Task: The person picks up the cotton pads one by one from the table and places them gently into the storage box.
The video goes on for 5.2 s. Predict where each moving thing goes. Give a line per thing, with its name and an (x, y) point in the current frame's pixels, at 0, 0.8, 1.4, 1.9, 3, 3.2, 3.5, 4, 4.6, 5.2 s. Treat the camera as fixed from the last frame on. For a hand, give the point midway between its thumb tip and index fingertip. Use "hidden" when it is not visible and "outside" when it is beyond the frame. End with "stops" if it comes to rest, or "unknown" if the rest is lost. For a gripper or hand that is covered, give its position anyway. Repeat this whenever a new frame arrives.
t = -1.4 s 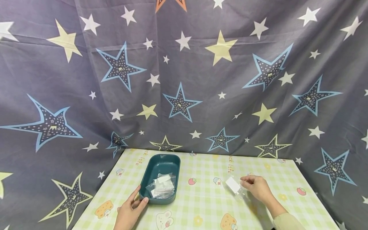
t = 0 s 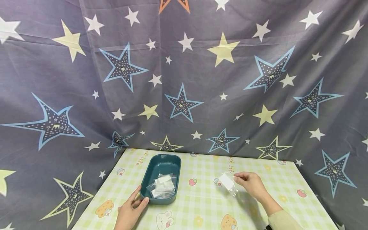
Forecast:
white cotton pad in clear wrapper: (227, 182) (225, 181) (223, 181) (222, 181) (217, 179) (216, 179) (215, 180) (213, 180) (210, 179) (206, 179)
right hand: (229, 176) (227, 176) (226, 175) (224, 175) (219, 173) (218, 173) (217, 173) (215, 173) (212, 172) (208, 171)

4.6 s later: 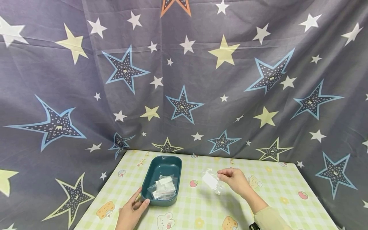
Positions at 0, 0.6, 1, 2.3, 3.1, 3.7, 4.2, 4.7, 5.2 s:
white cotton pad in clear wrapper: (210, 180) (207, 180) (204, 181) (189, 181) (180, 183) (176, 181) (173, 179) (172, 179) (171, 177)
right hand: (213, 174) (209, 172) (206, 172) (192, 172) (183, 175) (181, 175) (178, 176) stops

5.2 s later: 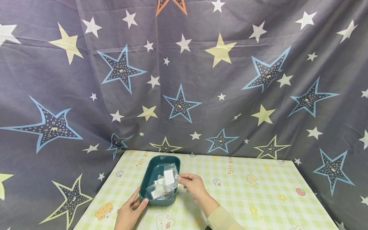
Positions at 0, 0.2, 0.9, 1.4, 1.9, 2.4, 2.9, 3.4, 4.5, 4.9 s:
white cotton pad in clear wrapper: (169, 177) (168, 176) (163, 177) (163, 178) (162, 180) (162, 183) (161, 184) stops
right hand: (174, 176) (173, 176) (167, 177) (167, 179) (166, 179) (165, 181) (166, 181) (165, 183) stops

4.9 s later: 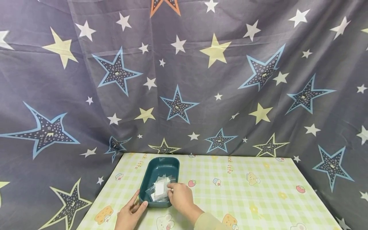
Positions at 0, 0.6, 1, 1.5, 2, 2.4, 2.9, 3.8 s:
right hand: (164, 187) (164, 188) (164, 188) (168, 187) (181, 190) (195, 191) (209, 190) (235, 191)

